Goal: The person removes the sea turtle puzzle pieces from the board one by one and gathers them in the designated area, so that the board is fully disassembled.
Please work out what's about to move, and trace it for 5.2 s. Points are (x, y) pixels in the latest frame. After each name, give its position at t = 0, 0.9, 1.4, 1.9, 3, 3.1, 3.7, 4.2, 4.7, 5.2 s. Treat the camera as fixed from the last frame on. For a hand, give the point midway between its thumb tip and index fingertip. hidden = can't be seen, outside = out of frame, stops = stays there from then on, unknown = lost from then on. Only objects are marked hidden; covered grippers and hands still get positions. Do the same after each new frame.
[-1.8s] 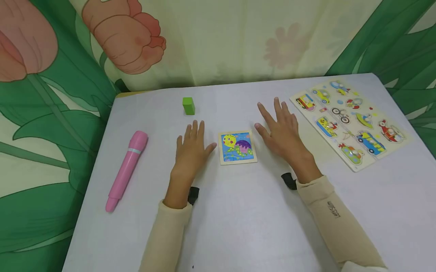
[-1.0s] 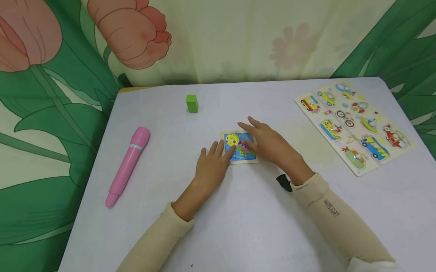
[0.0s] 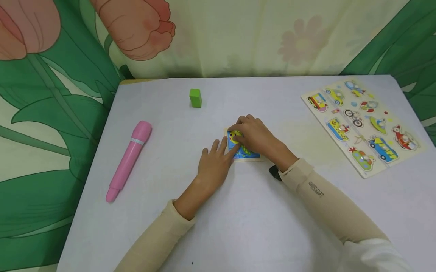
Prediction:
blue and yellow corner puzzle piece: (232, 136) (233, 135) (232, 135) (232, 134) (266, 126) (270, 126) stops
right hand: (234, 135) (231, 136) (231, 136) (230, 136) (270, 122) (275, 122) (277, 123) (259, 125) (238, 136) (238, 137)

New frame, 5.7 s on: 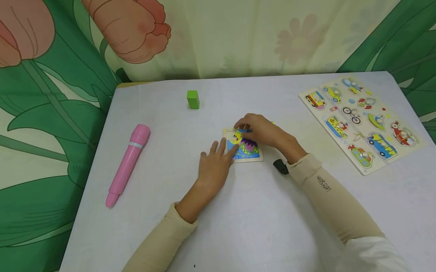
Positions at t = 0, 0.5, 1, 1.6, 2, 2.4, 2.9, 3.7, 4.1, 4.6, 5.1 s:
yellow and blue edge puzzle piece: (242, 132) (241, 133) (241, 134) (241, 134) (241, 134) (241, 131) (264, 125) (285, 125) stops
right hand: (241, 133) (243, 132) (244, 132) (243, 132) (244, 133) (245, 129) (268, 121) (290, 119) (289, 121) (265, 126) (250, 133)

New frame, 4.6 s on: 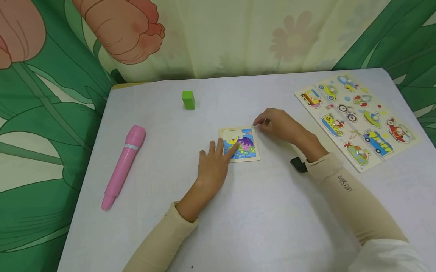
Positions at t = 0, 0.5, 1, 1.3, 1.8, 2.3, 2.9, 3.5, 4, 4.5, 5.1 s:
right hand: (261, 125) (246, 132) (246, 134) (247, 134) (245, 134) (246, 135) (246, 133) (247, 131) (250, 132) stops

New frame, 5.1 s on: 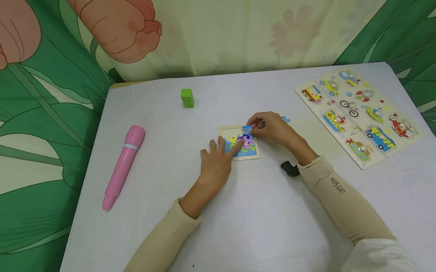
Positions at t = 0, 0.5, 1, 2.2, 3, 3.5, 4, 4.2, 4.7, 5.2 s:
blue corner puzzle piece: (248, 129) (247, 129) (247, 131) (247, 130) (255, 126) (300, 117) (299, 119) stops
right hand: (252, 130) (252, 129) (252, 130) (252, 128) (260, 122) (306, 112) (304, 114) (304, 115) (304, 116) (267, 117)

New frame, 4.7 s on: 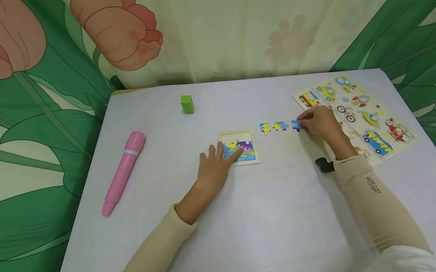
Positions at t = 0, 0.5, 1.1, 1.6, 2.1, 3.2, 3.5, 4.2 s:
blue puzzle piece with turtle flipper: (228, 148) (228, 148) (227, 148) (228, 148) (229, 147) (247, 137) (269, 140) (269, 142)
right hand: (301, 121) (266, 122) (231, 145) (231, 146) (231, 143) (252, 133) (273, 134) (274, 137)

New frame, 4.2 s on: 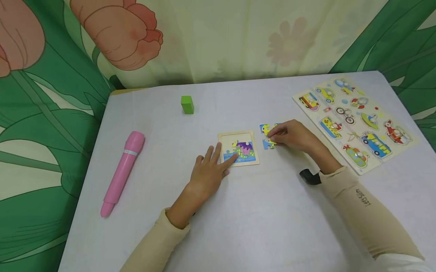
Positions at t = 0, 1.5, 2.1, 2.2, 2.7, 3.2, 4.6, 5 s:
yellow, purple and green center puzzle piece: (238, 147) (238, 147) (238, 144) (238, 143) (247, 141) (282, 141) (286, 143) (286, 143)
right hand: (273, 138) (240, 144) (242, 143) (242, 142) (252, 136) (287, 134) (278, 135) (252, 142)

